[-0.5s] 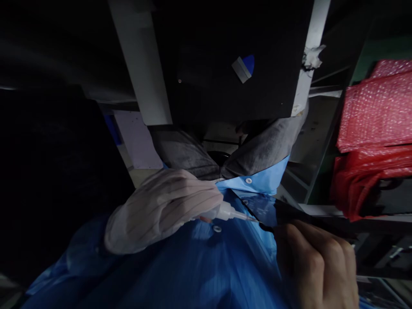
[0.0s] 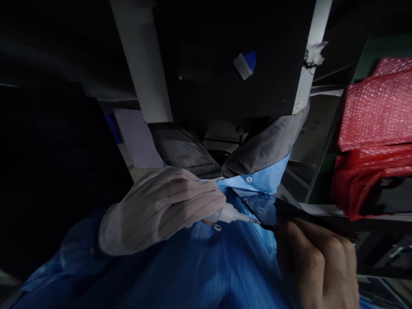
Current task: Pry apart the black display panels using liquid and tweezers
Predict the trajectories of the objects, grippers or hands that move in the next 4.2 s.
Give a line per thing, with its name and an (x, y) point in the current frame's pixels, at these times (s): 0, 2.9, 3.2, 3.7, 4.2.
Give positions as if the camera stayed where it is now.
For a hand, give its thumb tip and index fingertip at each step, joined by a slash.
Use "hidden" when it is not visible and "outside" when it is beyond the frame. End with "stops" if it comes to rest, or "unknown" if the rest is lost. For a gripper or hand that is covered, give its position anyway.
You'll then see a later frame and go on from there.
translucent squeeze bottle: (223, 213) outside stops
black display panel: (259, 220) (264, 214) (277, 213) (275, 215) (279, 216)
left hand: (208, 207)/(226, 206) (257, 208)/(267, 188) (264, 206)/(274, 202) (259, 202)/(273, 202) (262, 209)/(268, 204)
right hand: (283, 236)/(274, 219) (275, 223)/(274, 213) (281, 221)/(278, 217) (280, 225)/(277, 224) (285, 231)/(278, 230)

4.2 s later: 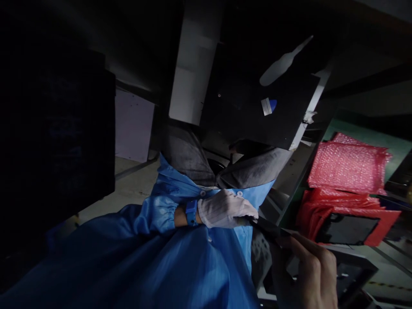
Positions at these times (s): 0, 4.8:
translucent squeeze bottle: (278, 68) (263, 165)
black display panel: (267, 228) (161, 193)
left hand: (250, 222)/(254, 218) (146, 189)/(180, 190)
right hand: (275, 239)/(272, 236) (257, 169)/(264, 163)

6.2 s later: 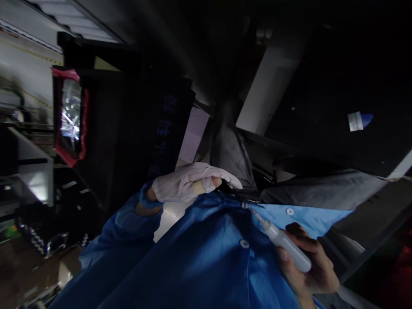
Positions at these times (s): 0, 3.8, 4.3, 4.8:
translucent squeeze bottle: (286, 246) (385, 76) (323, 91) (329, 80)
black display panel: (233, 194) hidden hidden (221, 196)
right hand: (273, 238)/(278, 232) (351, 92)/(380, 76) (311, 111)/(326, 83) (298, 109)/(319, 98)

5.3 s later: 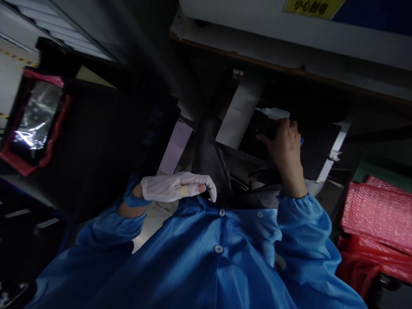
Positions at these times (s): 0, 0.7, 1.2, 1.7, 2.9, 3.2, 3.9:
black display panel: (203, 203) (216, 203) (215, 202) (213, 207) (215, 205) (216, 205) (200, 189)
thin plastic pry sheet: (265, 131) (246, 192) (229, 205) (228, 207) (233, 208) (233, 208) (253, 178)
left hand: (210, 186)/(212, 204) (217, 189)/(220, 198) (217, 193)/(219, 199) (220, 197)/(217, 214) (218, 198)/(215, 202) (219, 195)/(217, 199) (210, 172)/(210, 182)
right hand: (257, 135)/(271, 125) (243, 193)/(248, 195) (234, 209)/(232, 212) (235, 210)/(236, 220) (241, 209)/(240, 219) (241, 208)/(241, 218) (256, 181)/(261, 170)

